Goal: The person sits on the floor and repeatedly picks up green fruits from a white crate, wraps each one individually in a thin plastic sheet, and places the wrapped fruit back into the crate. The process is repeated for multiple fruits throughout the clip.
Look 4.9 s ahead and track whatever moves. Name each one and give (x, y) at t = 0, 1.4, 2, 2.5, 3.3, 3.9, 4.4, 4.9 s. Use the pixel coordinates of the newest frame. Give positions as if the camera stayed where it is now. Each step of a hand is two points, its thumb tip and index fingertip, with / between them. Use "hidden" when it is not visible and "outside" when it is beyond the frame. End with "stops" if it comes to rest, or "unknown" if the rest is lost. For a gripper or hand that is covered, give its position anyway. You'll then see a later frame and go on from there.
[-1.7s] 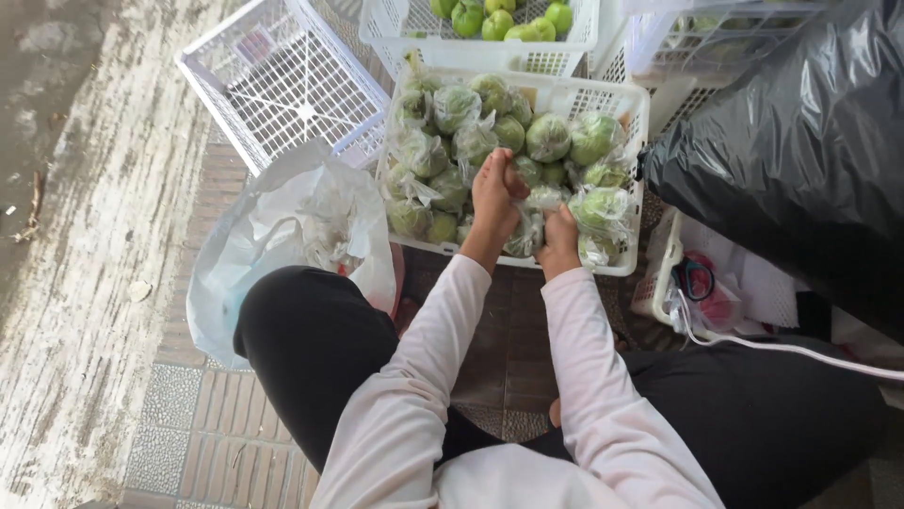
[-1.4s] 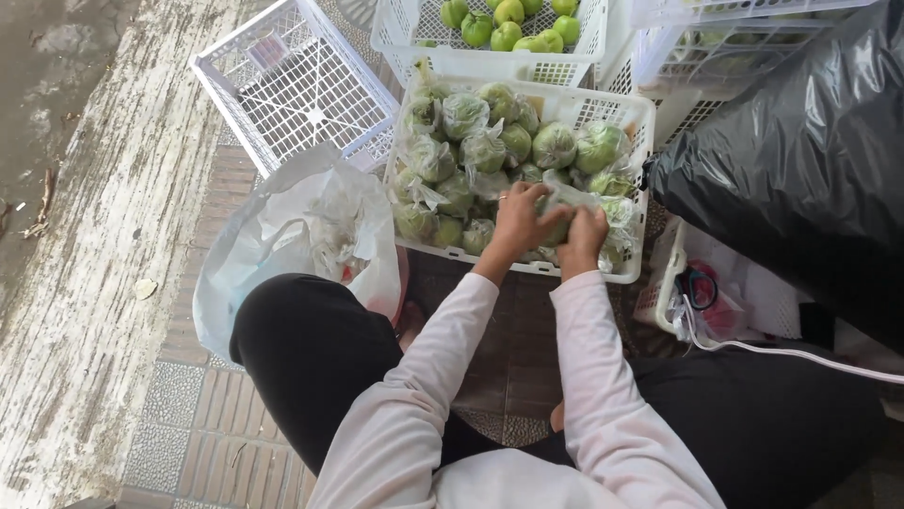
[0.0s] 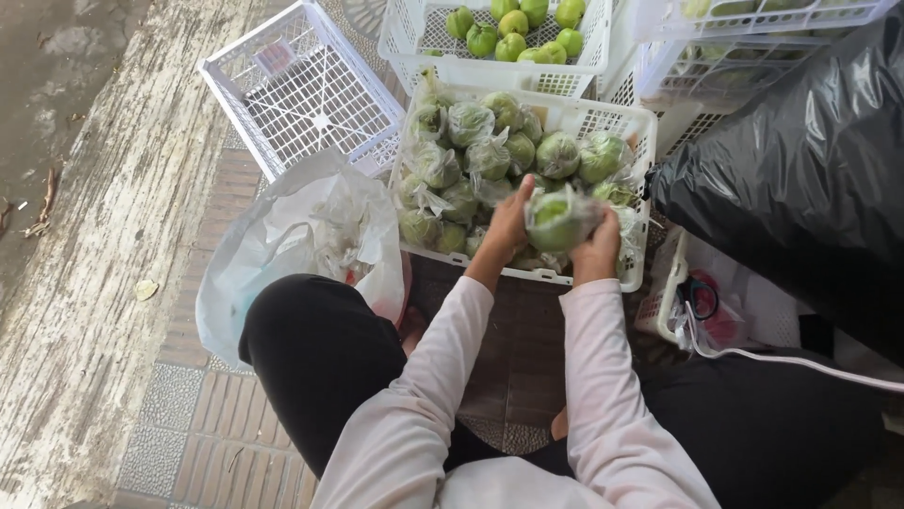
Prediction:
green guava: (557, 222) (540, 189) hidden hidden hidden hidden hidden hidden
green guava: (558, 154) (558, 154) (558, 154) (619, 111) (551, 193) (551, 213) (545, 198) (549, 200)
clear plastic wrappers: (565, 212) (601, 225) (628, 222) (618, 215) (555, 255) (541, 250) (534, 243) (573, 254)
left hand: (533, 176)/(536, 195) (512, 153)/(548, 171) (579, 110)/(566, 82) (613, 142)/(619, 89) (526, 148)/(529, 148) (542, 172)/(545, 157) (509, 195)/(490, 175) (553, 221)/(541, 174)
right hand: (598, 205)/(590, 200) (647, 192)/(648, 197) (709, 211)/(683, 212) (683, 188)/(666, 190) (570, 216)/(586, 166) (564, 207)/(562, 205) (579, 195)/(572, 204) (598, 185)/(591, 197)

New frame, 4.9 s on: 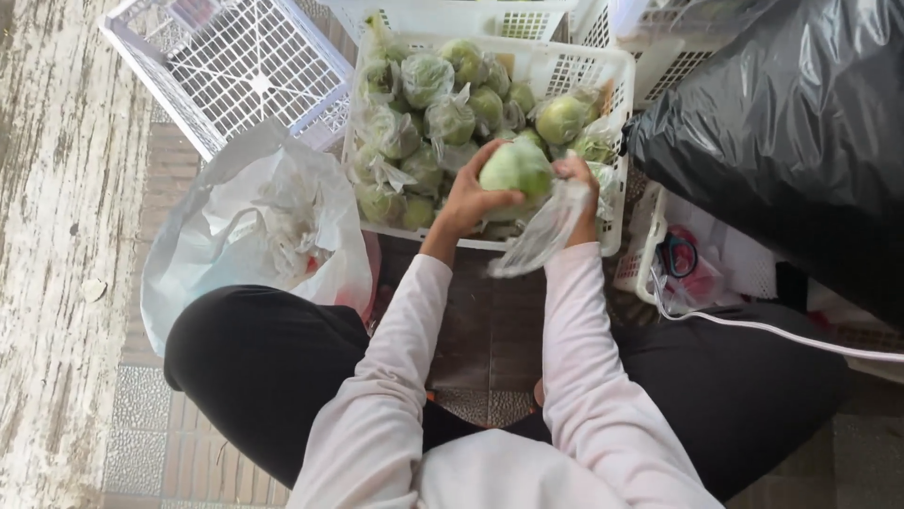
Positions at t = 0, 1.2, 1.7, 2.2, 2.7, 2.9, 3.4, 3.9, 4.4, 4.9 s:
green guava: (516, 171) (508, 5) hidden hidden hidden hidden hidden hidden hidden hidden
green guava: hidden hidden hidden (535, 143) (536, 179) (532, 171) (536, 171) (523, 168) (542, 153) hidden
clear plastic wrappers: (544, 229) (553, 186) (497, 277) (537, 225) (510, 226) (532, 230) (561, 219) (503, 250) (531, 215) (559, 218)
left hand: (520, 197)/(505, 143) outside/(491, 7) (596, 203)/(610, 163) (526, 126)/(533, 114) (542, 143)/(540, 121) (501, 129)/(500, 116) (550, 200)/(536, 156) (518, 124)/(512, 128) (554, 140)/(535, 145) (563, 15)/(550, 18)
right hand: (567, 152)/(560, 166) (615, 158)/(585, 161) (464, 223)/(476, 213) (550, 162)/(580, 134) (556, 172)/(545, 185) (571, 159)/(558, 163) (582, 158)/(559, 157) (521, 150)/(533, 155) (590, 157)/(578, 163) (579, 185)/(593, 180)

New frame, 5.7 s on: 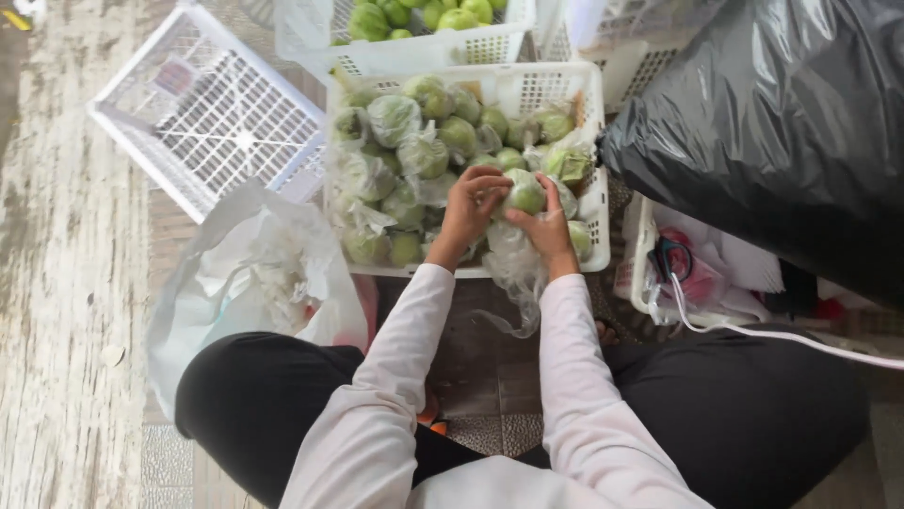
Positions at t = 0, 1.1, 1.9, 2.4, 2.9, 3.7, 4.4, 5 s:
green guava: (524, 194) (489, 192) (515, 168) (497, 186) (478, 71) hidden hidden hidden
green guava: hidden hidden hidden hidden hidden (447, 248) (445, 248) (470, 237)
clear plastic wrappers: (514, 262) (492, 274) (511, 258) (555, 226) (552, 195) (330, 287) (295, 279) (259, 262)
left hand: (507, 185)/(512, 175) (475, 191)/(468, 198) (528, 199)/(470, 152) (467, 154)/(515, 163) (455, 69)/(484, 73) (296, 246)/(284, 228) (301, 260)/(261, 232) (465, 204)/(470, 207)
right hand: (503, 213)/(537, 169) (480, 209)/(482, 194) (525, 195)/(526, 201) (538, 190)/(541, 194) (595, 161)/(585, 162) (530, 166)/(521, 163) (437, 237)/(440, 223) (468, 226)/(470, 190)

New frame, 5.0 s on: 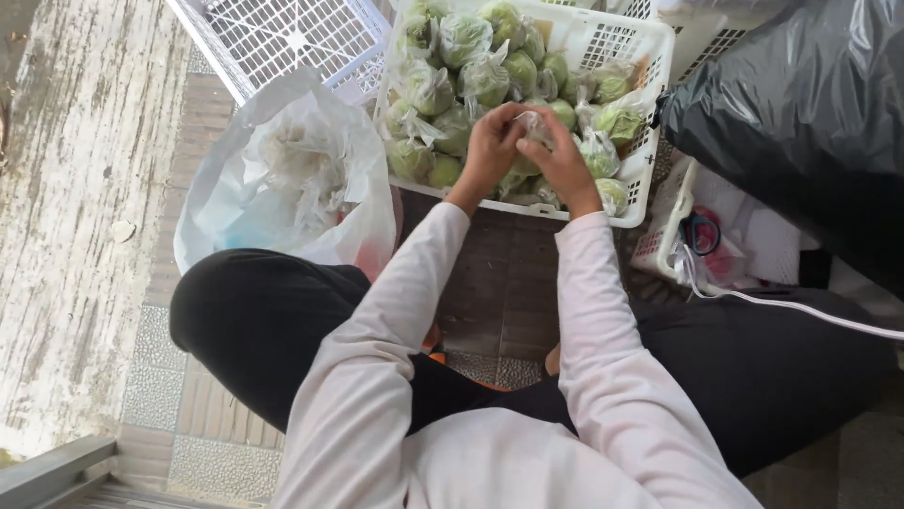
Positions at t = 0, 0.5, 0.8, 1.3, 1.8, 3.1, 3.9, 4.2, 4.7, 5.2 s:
green guava: (530, 134) (569, 124) (543, 142) (535, 135) (485, 96) hidden hidden hidden hidden hidden
green guava: hidden hidden hidden hidden hidden (550, 145) (532, 111) (514, 152) (518, 124) (522, 130)
clear plastic wrapper: (534, 129) (577, 117) (568, 100) (558, 121) (517, 85) (597, 121) (572, 111) (563, 108) (570, 92) (531, 85)
left hand: (522, 116)/(524, 122) (550, 94)/(546, 105) (554, 113)/(517, 100) (528, 132)/(522, 111) (477, 99)/(476, 89) outside (535, 84)/(533, 89) (543, 112)/(528, 78) (535, 130)/(521, 104) (516, 91)/(512, 116)
right hand: (525, 130)/(530, 102) (567, 119)/(581, 119) (564, 119)/(565, 122) (550, 120)/(553, 121) (528, 117)/(525, 86) (619, 124)/(619, 114) (510, 137)/(518, 126) (542, 126)/(553, 124) (547, 117)/(570, 115) (534, 116)/(541, 112)

